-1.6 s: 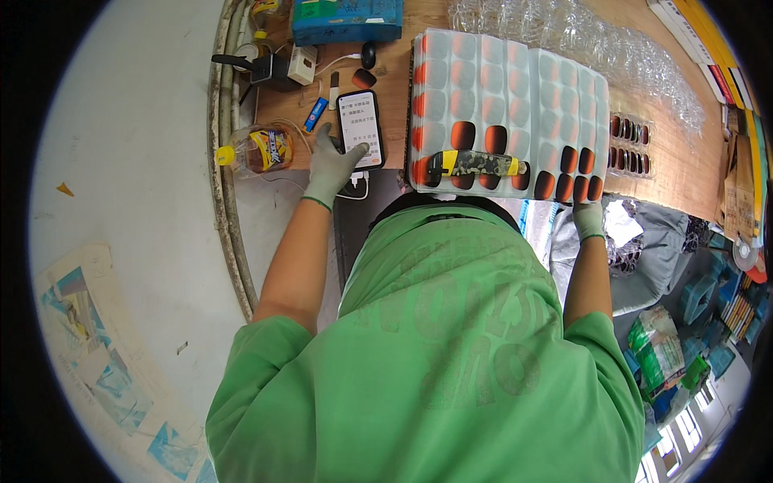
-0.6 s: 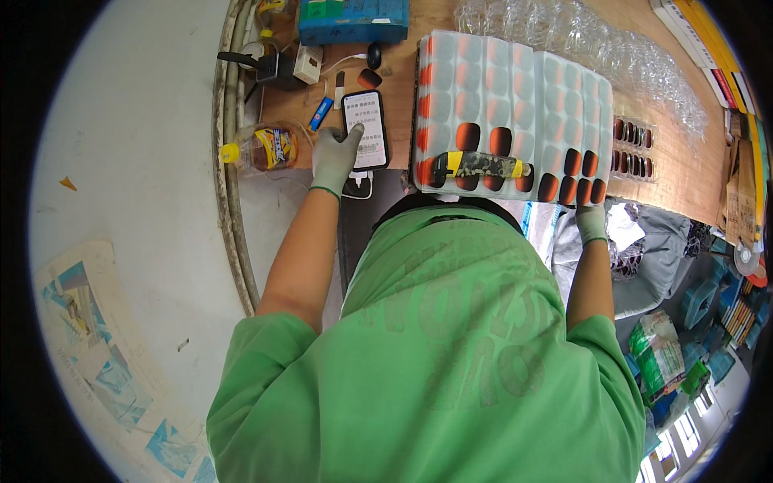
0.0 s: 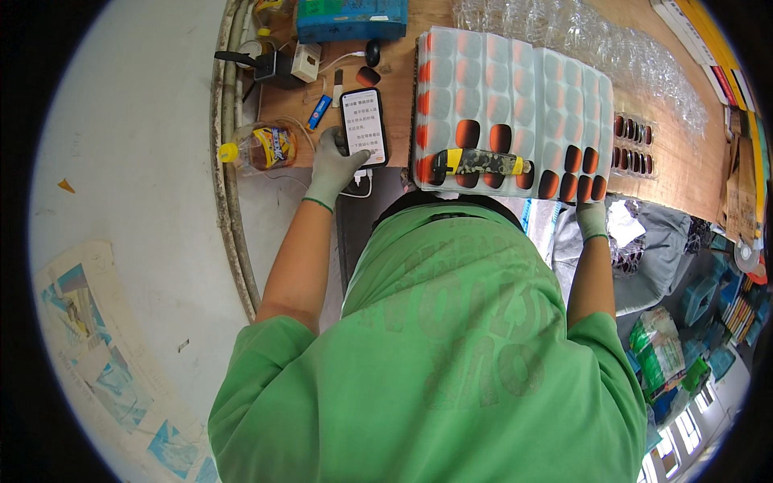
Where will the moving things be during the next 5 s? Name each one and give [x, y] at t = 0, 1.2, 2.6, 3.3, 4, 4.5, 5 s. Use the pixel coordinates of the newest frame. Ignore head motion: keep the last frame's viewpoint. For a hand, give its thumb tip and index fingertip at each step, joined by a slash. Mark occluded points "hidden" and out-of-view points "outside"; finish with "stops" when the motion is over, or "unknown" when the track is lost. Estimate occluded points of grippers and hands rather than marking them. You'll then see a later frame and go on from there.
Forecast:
clear glasses frame: hidden hidden [461, 180] [584, 159] [542, 159] [519, 156] [577, 150]
dark orange tinted lens: [589, 161] hidden [514, 154] [593, 162] [551, 163] [521, 167] [589, 180]
left hand: [365, 153]/[337, 132] [441, 61]/[431, 22] [433, 207]/[436, 184] [587, 184]/[578, 171] [540, 183]/[533, 167] [505, 192]/[507, 163] [465, 127]/[437, 109]
right hand: [577, 191]/[585, 180] [587, 146]/[590, 134] [521, 159]/[522, 144] [611, 175]/[606, 163] [564, 175]/[558, 176] [521, 185]/[535, 152] [592, 198]/[598, 196]

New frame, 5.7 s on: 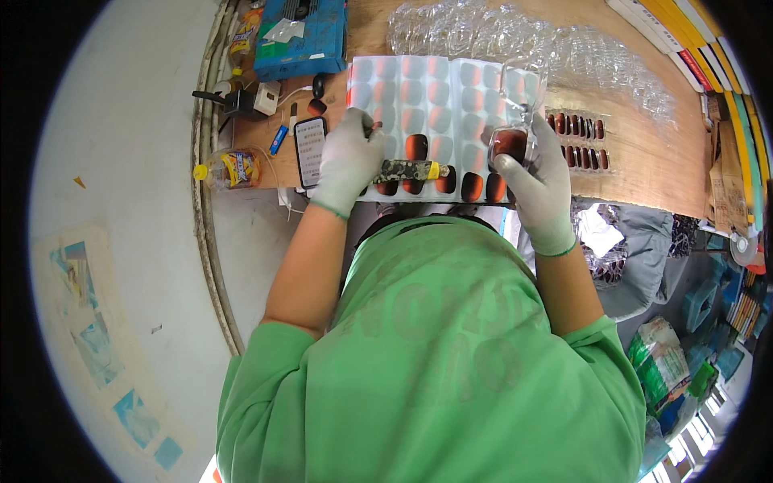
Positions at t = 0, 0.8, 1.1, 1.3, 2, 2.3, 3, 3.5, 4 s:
clear glasses frame: [517, 118] [372, 203] [394, 187] [391, 182] [473, 161] [622, 150] [613, 147] stops
clear glasses frame: hidden hidden hidden hidden hidden hidden [374, 43] [359, 60] [400, 194]
dark orange tinted lens: [508, 146] [377, 228] [404, 216] [400, 209] hidden hidden [614, 162] stops
dark orange tinted lens: [372, 127] [362, 196] [386, 182] [385, 175] [471, 163] [623, 136] [611, 132] stops
dark orange tinted lens: [499, 159] [499, 159] [499, 159] [499, 159] [499, 159] [499, 159] [499, 159] [499, 159] [473, 161]
left hand: [380, 135]/[366, 128] [354, 199]/[371, 188] [377, 190]/[390, 172] [374, 182]/[384, 175] [462, 168]/[468, 147] [466, 152]/[467, 136] [381, 32]/[382, 37] [376, 68]/[371, 64] [393, 213]/[404, 197]
right hand: [507, 160]/[520, 112] [383, 217]/[374, 217] [408, 202]/[400, 191] [401, 194]/[392, 177] [495, 177]/[494, 168] [621, 148]/[619, 145] [616, 160]/[623, 152] [495, 171]/[510, 156] [480, 157]/[478, 144]

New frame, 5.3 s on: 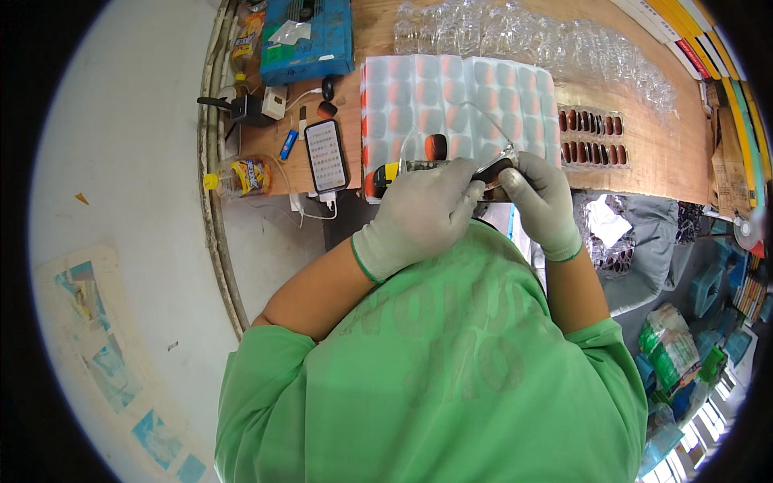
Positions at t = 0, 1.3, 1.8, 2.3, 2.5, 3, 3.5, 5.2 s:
yellow camouflage utility knife: [413, 168] [413, 168] [413, 168] [429, 169] [414, 141] stops
clear glasses frame: [477, 171] [544, 145] [520, 164] [496, 179] [498, 189] [465, 199] [478, 198] [633, 141]
dark orange tinted lens: [493, 171] [558, 179] [535, 188] [493, 202] [498, 219] [464, 225] [482, 222] hidden
dark orange tinted lens: [436, 147] [435, 144] [499, 155] [492, 170] [499, 176] [464, 183] [476, 187] [633, 130]
left hand: [476, 188]/[474, 171] [438, 153]/[411, 139] [496, 168]/[484, 159] [415, 183]/[409, 158] [412, 158]/[402, 135] [402, 190]/[409, 170] [466, 193]/[476, 178] [393, 20]/[375, 19]
right hand: [503, 175]/[494, 175] [571, 188]/[570, 170] [534, 187]/[529, 142] [495, 185]/[496, 165] [499, 190]/[503, 176] [468, 199]/[464, 182] [493, 208]/[477, 200] [630, 138]/[628, 139]

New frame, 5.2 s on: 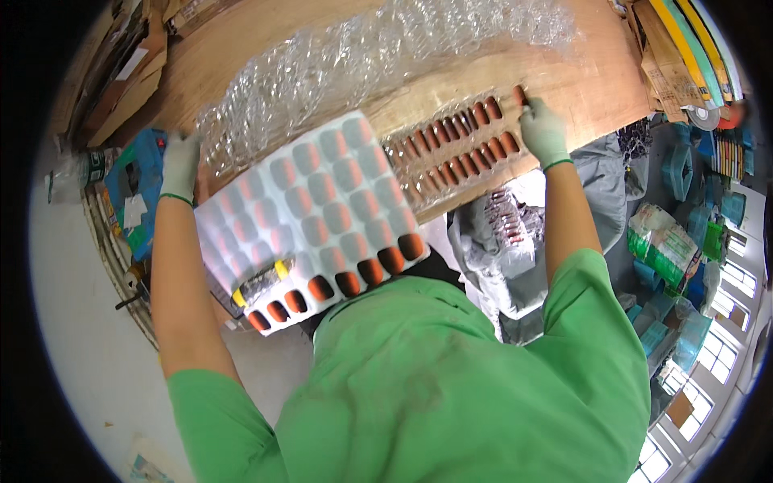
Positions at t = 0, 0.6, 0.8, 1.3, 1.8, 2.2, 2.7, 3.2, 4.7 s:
clear glasses frame: [199, 135] [170, 204] [254, 316] [323, 360] [314, 312] [329, 332] [306, 345] [309, 361] [376, 280]
dark orange tinted lens: [348, 284] [348, 284] [348, 284] [353, 275] [355, 320] [339, 341] [315, 349] [330, 350] [384, 284]
left hand: [199, 137]/[190, 139] [186, 220]/[185, 212] [270, 340]/[259, 318] [316, 378]/[320, 363] [311, 333]/[308, 314] [335, 358]/[331, 343] [306, 372]/[305, 352] [298, 382]/[299, 368] [335, 277]/[311, 259]
right hand: [520, 109]/[520, 107] [449, 218]/[456, 204] [366, 282]/[369, 260] [357, 278]/[362, 270] [365, 320]/[364, 306] [351, 337]/[350, 316] [324, 358]/[324, 346] [323, 368]/[324, 357] [373, 331]/[360, 260]

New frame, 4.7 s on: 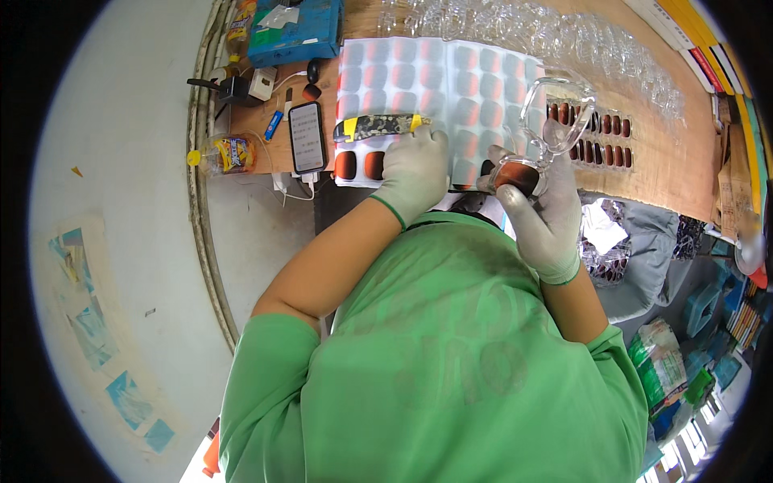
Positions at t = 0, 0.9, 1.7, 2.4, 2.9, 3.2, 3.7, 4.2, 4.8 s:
clear glasses frame: [540, 147] [405, 187] [401, 213] [564, 138] [636, 152] [639, 146] stops
clear glasses frame: hidden hidden hidden hidden [347, 22] outside [370, 199] [443, 220] [459, 171]
dark orange tinted lens: [517, 178] [433, 213] [437, 244] [557, 196] [615, 171] [639, 161] stops
dark orange tinted lens: hidden [406, 175] [399, 207] [595, 151] [637, 141] [637, 131] stops
left hand: [441, 174]/[430, 146] [382, 179]/[397, 160] [373, 219]/[382, 197] [419, 38]/[409, 36] [345, 7]/[349, 15] [363, 22]/[337, 27] [355, 223]/[360, 195] [432, 244]/[438, 217] [453, 198]/[452, 180]
right hand: [511, 192]/[540, 123] [409, 195]/[402, 186] [413, 221]/[403, 212] [567, 167]/[566, 154] [636, 145]/[638, 149] [581, 167]/[585, 162] [530, 174]/[539, 164] [493, 186]/[504, 166] [492, 168]/[496, 154]

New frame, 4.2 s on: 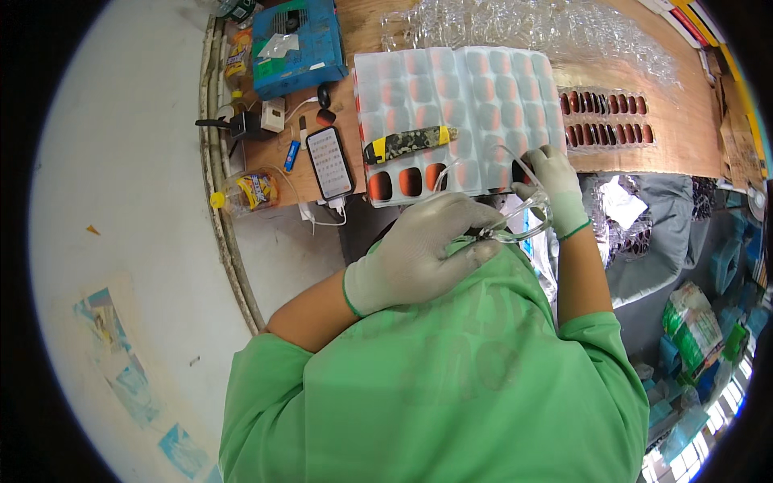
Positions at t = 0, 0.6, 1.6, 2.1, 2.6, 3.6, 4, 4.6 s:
clear glasses frame: [498, 227] [506, 179] [440, 181] [431, 181] [488, 189] [521, 176] [450, 223] [455, 214]
dark orange tinted lens: [522, 171] [524, 168] [445, 184] [437, 184] [501, 190] [497, 202] [436, 258] [441, 240]
dark orange tinted lens: [436, 178] [436, 178] [436, 178] [436, 178] [436, 178] [452, 194] [437, 208] [445, 206]
left hand: [491, 252]/[492, 225] [505, 205]/[500, 188] [432, 205]/[436, 190] [420, 201]/[425, 179] [482, 215]/[478, 190] [458, 203]/[446, 184] [423, 205]/[437, 192] [430, 214]/[443, 200]
right hand: [522, 184]/[529, 162] [524, 168]/[525, 154] [472, 180]/[463, 184] [456, 190]/[452, 192] [499, 205]/[511, 192] [510, 215]/[518, 152] [455, 230]/[443, 221] [471, 215]/[456, 211]

